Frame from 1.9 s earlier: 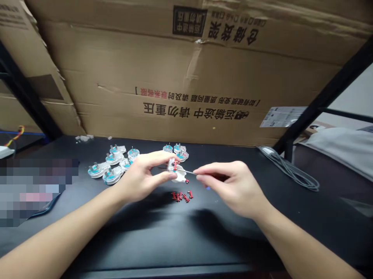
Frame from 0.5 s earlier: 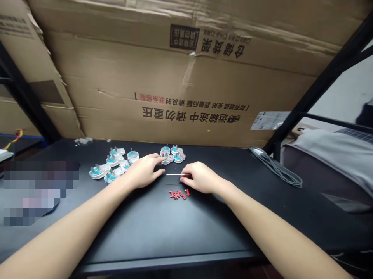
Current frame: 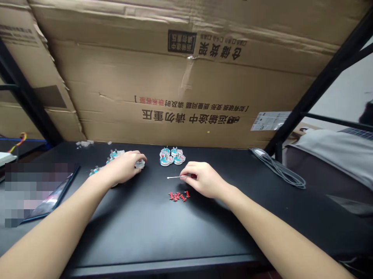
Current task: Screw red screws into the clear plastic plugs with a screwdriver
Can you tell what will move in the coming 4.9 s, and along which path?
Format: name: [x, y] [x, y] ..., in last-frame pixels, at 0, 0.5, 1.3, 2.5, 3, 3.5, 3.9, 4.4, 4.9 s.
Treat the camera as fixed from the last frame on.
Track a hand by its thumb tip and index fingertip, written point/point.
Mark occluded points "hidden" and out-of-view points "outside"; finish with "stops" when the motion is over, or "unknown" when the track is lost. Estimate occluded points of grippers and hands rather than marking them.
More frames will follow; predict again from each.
red and purple handled screwdriver: [184, 177] [183, 179] [200, 171] [202, 169] [199, 170] [196, 182] [199, 176] [203, 169] [202, 174]
clear and teal plastic plug: [139, 163] [146, 168] [174, 166] [178, 172] [177, 173] [179, 179] [177, 177] stops
left hand: [140, 167]/[146, 163] [147, 174]/[152, 160] [175, 171]/[177, 156] [186, 184]/[192, 169] [183, 185]/[190, 170] [185, 185]/[193, 171] [186, 185]/[190, 167] [185, 185]/[190, 168] [186, 186]/[193, 171]
right hand: [183, 177]/[181, 179] [183, 178]/[181, 181] [184, 171]/[182, 174] [184, 168]/[185, 175] [182, 170]/[185, 175] [184, 174]/[181, 172] [189, 169]/[186, 172] [187, 169]/[186, 174] [184, 174]/[184, 178]

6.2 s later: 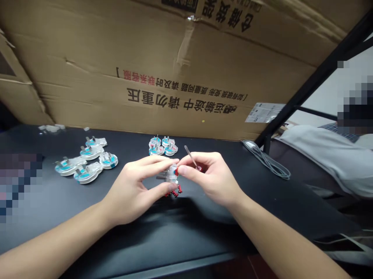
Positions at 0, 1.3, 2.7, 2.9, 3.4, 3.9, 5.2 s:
red and purple handled screwdriver: [196, 165] [191, 161] [200, 156] [200, 154] [202, 155] [199, 158] [209, 165]
clear and teal plastic plug: [173, 174] [175, 174] [162, 162] [160, 160] [161, 163] [160, 165] [166, 181]
small red screw piece: [177, 171] [178, 168] [164, 155] [161, 152] [162, 154] [160, 153] [165, 164]
left hand: [177, 185]/[185, 165] [181, 181]/[185, 164] [168, 170]/[171, 154] [164, 165]/[169, 152] [163, 165]/[168, 156] [162, 159]/[169, 157] [165, 163]/[175, 161]
right hand: [176, 169]/[176, 173] [177, 158]/[180, 173] [192, 159]/[194, 160] [200, 157]/[200, 155] [204, 151]/[199, 157] [194, 159]/[192, 162] [190, 166]/[189, 164]

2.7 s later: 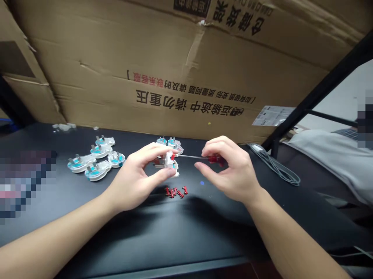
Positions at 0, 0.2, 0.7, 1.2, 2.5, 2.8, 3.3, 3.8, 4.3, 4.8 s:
red and purple handled screwdriver: [208, 158] [209, 156] [211, 157] [208, 160] [217, 167] [192, 197] [204, 196] [206, 183] [202, 166] [202, 166]
clear and teal plastic plug: [171, 162] [169, 160] [169, 163] [169, 165] [174, 181] [181, 197] [185, 197] [179, 191] [175, 178] [174, 175]
small red screw piece: [173, 156] [171, 153] [171, 154] [169, 154] [174, 164] [182, 175] [186, 179] [184, 175] [173, 158] [172, 157]
left hand: [177, 170]/[180, 154] [173, 165]/[177, 153] [172, 165]/[177, 157] [171, 159]/[177, 158] [174, 164]/[184, 162] [185, 180]/[191, 178] [189, 188]/[198, 183] [185, 176]/[199, 170] [172, 160]/[184, 151] [171, 158]/[182, 151]
right hand: [201, 161]/[203, 161] [208, 158]/[209, 157] [213, 153]/[208, 158] [203, 161]/[200, 163] [198, 168]/[197, 165] [189, 181]/[181, 179] [193, 182]/[185, 179] [187, 180]/[185, 177] [198, 165]/[203, 177] [198, 165]/[201, 175]

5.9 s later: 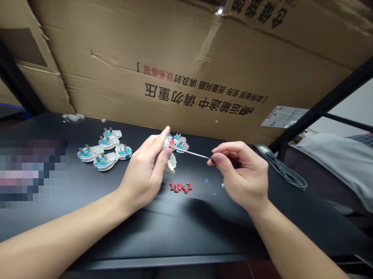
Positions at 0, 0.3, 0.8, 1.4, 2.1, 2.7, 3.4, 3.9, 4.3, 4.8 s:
red and purple handled screwdriver: [210, 159] [209, 161] [208, 159] [206, 160] [201, 163] [196, 165] [194, 173] [191, 166] [191, 166] [198, 178]
clear and teal plastic plug: [170, 153] [168, 150] [161, 145] [167, 148] [175, 151] [160, 155] [167, 146] stops
clear and teal plastic plug: [124, 151] [124, 151] [124, 151] [124, 151] [124, 151] [124, 151] [126, 151] [144, 157] [169, 157] [168, 147]
left hand: [169, 147]/[176, 130] [167, 149]/[172, 119] [167, 149]/[174, 132] [169, 151]/[178, 133] [172, 152]/[180, 142] [163, 163]/[166, 150] [134, 150]/[133, 143] [139, 161]/[152, 153] [168, 163]/[168, 152] [167, 144]/[163, 139]
right hand: [211, 157]/[215, 155] [214, 156]/[220, 153] [207, 164]/[215, 159] [205, 164]/[200, 166] [198, 167]/[189, 164] [190, 175]/[195, 178] [191, 185]/[193, 186] [191, 171]/[188, 177] [192, 163]/[203, 176] [194, 188]/[192, 183]

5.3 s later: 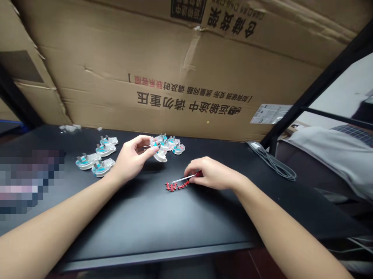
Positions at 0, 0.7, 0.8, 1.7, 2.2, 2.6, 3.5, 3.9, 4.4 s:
red and purple handled screwdriver: [194, 176] [190, 171] [189, 172] [202, 155] [197, 159] [196, 161] [194, 156] [201, 155] [201, 157]
clear and teal plastic plug: [159, 151] [156, 151] [157, 151] [178, 157] [175, 161] [178, 163] [182, 162] [172, 158] [167, 159]
small red screw piece: hidden hidden hidden [182, 164] [181, 167] [181, 165] [182, 163] [171, 155] [171, 155]
left hand: [161, 148]/[157, 143] [160, 148]/[156, 143] [161, 148]/[157, 143] [183, 179]/[182, 158] [184, 182]/[185, 164] [184, 180]/[185, 163] [183, 177]/[186, 158] [173, 163]/[177, 150] [176, 164]/[179, 153]
right hand: [190, 180]/[188, 181] [187, 177]/[188, 180] [187, 179]/[188, 181] [182, 163]/[179, 162] [180, 164]/[179, 167] [182, 161]/[187, 174] [188, 154]/[190, 167] [198, 154]/[200, 165] [196, 155]/[197, 161]

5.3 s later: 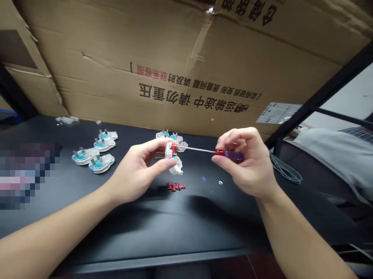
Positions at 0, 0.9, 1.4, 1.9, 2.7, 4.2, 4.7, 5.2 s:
red and purple handled screwdriver: [216, 152] [212, 155] [218, 169] [204, 192] [205, 190] [205, 158] [207, 160] [212, 156]
clear and teal plastic plug: [173, 157] [171, 159] [177, 177] [185, 193] [189, 187] [174, 165] [166, 151] [167, 152]
small red screw piece: [174, 150] [173, 151] [177, 156] [186, 172] [190, 170] [175, 151] [168, 147] [170, 148]
left hand: [179, 161]/[182, 148] [176, 160]/[181, 146] [178, 160]/[187, 155] [190, 180]/[195, 182] [198, 185]/[208, 176] [176, 156]/[183, 146] [169, 153]/[173, 140] [169, 154]/[174, 141]
right hand: [213, 154]/[224, 145] [210, 158]/[212, 155] [200, 164]/[198, 159] [196, 175]/[187, 174] [195, 174]/[192, 175] [204, 156]/[201, 160] [206, 161]/[210, 158] [208, 160]/[218, 151]

